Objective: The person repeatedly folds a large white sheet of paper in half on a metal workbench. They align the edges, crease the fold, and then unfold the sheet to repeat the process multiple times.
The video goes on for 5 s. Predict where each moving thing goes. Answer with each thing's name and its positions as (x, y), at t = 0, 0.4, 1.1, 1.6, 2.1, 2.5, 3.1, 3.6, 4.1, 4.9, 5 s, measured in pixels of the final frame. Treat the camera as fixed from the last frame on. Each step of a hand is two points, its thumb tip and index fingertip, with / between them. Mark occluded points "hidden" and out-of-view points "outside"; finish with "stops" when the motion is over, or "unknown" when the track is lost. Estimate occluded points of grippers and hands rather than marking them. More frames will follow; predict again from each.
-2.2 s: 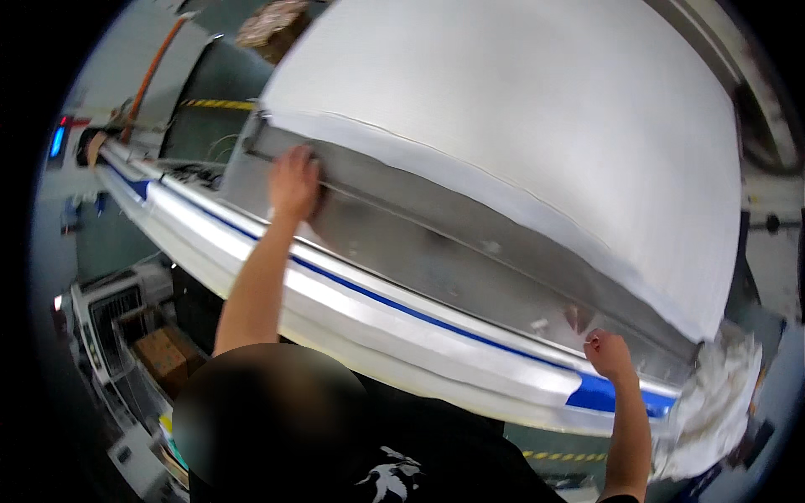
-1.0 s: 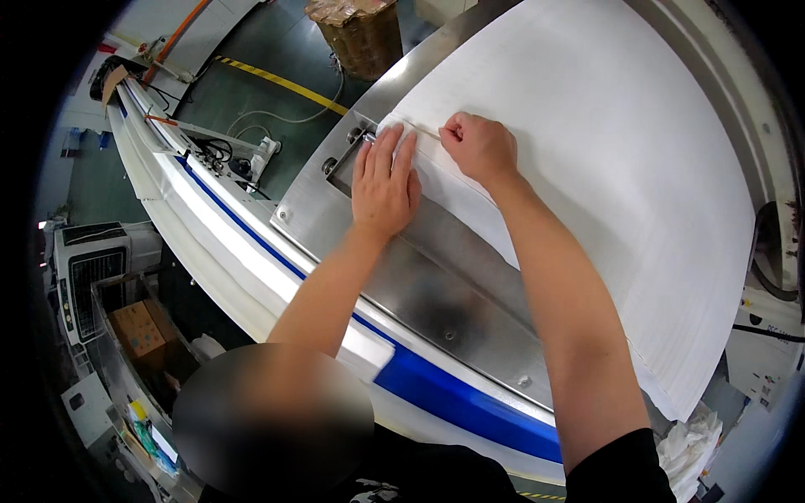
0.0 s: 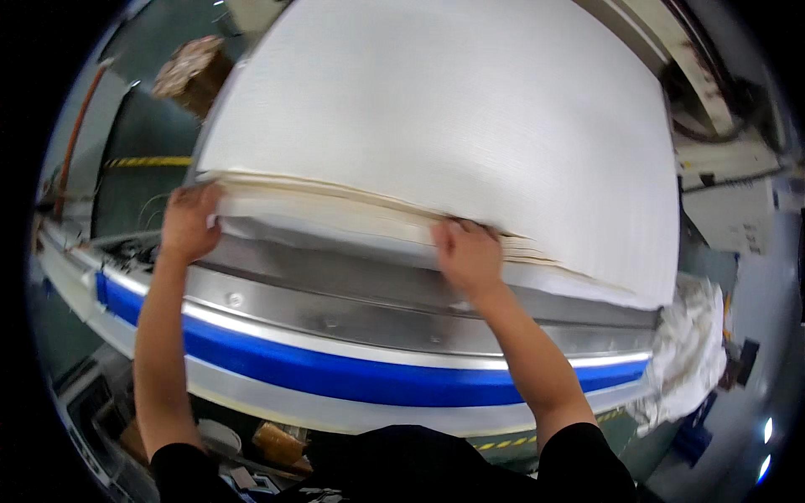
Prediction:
white pleated paper strip: (384, 226) (467, 256) (470, 277) (466, 295) (438, 398) (390, 393) (443, 388) (374, 375) stops
white pleated paper strip: hidden hidden hidden hidden (434, 217) (434, 217) (434, 217) (434, 217) (434, 217) (371, 199) (364, 200)
left hand: (208, 221)/(215, 193) (203, 189)/(217, 178) (161, 205)/(168, 192) (129, 232)/(139, 221) (176, 352)/(177, 348) (178, 337)/(173, 334) (196, 291)/(193, 277) (195, 280)/(187, 262) (257, 243)/(245, 224) (244, 215)/(229, 190) (235, 191)/(224, 162)
right hand: (441, 228)/(448, 229) (629, 277)/(623, 287) (653, 309)/(652, 302) (684, 346)/(683, 335) (645, 390)/(645, 390) (641, 391)/(641, 391) (608, 398)/(608, 387) (574, 378)/(576, 365) (415, 271)/(417, 263) (257, 146)/(265, 144) (257, 147)/(265, 145)

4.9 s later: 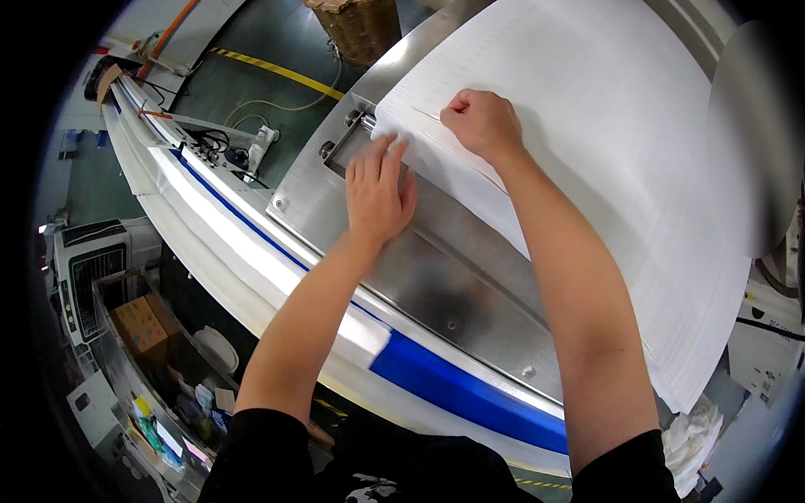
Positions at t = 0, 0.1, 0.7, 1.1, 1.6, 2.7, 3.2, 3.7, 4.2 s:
white pleated paper strip: (497, 207) (491, 206) (505, 236) (547, 290) (559, 324) (501, 420) (471, 406) (509, 417) (523, 426)
left hand: (406, 177)/(406, 144) (408, 147)/(414, 112) (361, 159)/(382, 134) (328, 114)/(344, 108) (296, 90)/(292, 87) (224, 272)/(228, 267) (257, 256)/(250, 249) (324, 250)/(326, 225) (501, 328)/(515, 318)
right hand: (450, 113)/(456, 115) (449, 114)/(455, 116) (560, 258)/(562, 256) (671, 373)/(662, 375) (670, 407)/(670, 405) (634, 477)/(633, 472) (621, 477)/(620, 479) (613, 478)/(616, 472) (615, 470)/(614, 465)

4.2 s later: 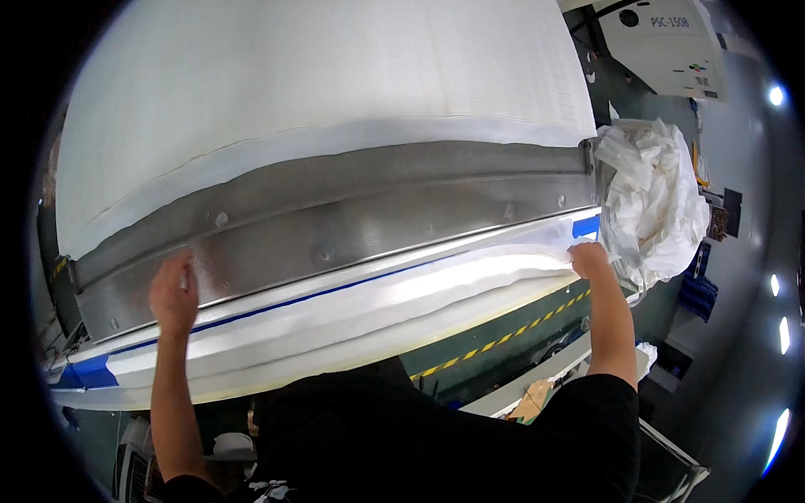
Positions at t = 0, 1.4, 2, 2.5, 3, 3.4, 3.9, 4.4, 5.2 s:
white pleated paper strip: (365, 311) (214, 351) (214, 351) (214, 351) (214, 351) (214, 351) hidden hidden hidden
white pleated paper strip: (314, 141) (314, 141) (314, 141) (314, 141) (187, 178) (190, 176) (202, 178) (286, 174) (335, 196)
left hand: (187, 271)/(187, 254) (149, 260)/(146, 250) (133, 254)/(117, 246) (133, 256)/(117, 246) (84, 243)/(68, 232) (87, 243)/(77, 233) (91, 264)/(84, 253) (88, 251)/(89, 239) (76, 266)/(77, 263)
right hand: (577, 259)/(572, 254) (442, 294)/(444, 282) (132, 224)/(139, 215) (83, 207)/(88, 199) (83, 202)/(88, 196) (85, 200)/(89, 193) (94, 234)/(102, 225) (448, 113)/(459, 125) (583, 156)/(582, 150)

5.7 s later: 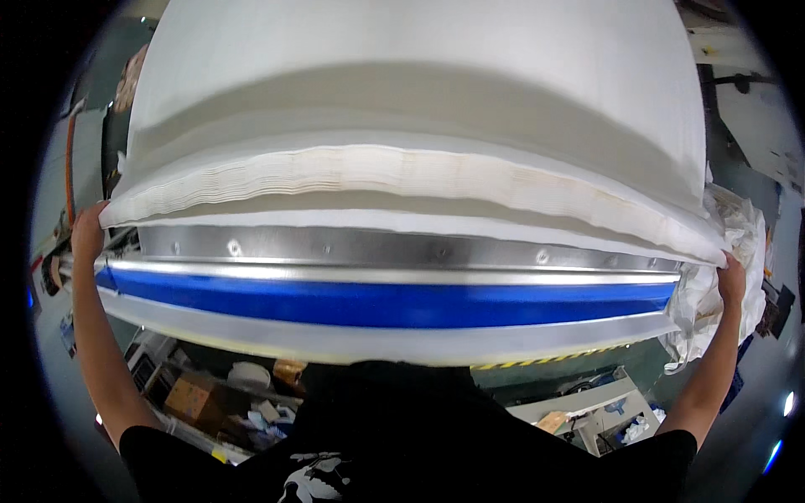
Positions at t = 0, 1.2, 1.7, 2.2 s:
white pleated paper strip: (409, 179) (368, 300) (395, 295) (328, 298)
left hand: (96, 219)/(103, 204) (154, 247)/(153, 237) (499, 303)/(511, 288) (499, 305)/(490, 296)
right hand: (720, 264)/(719, 250) (657, 334)/(658, 331) (607, 334)/(608, 323) (540, 329)/(536, 302)

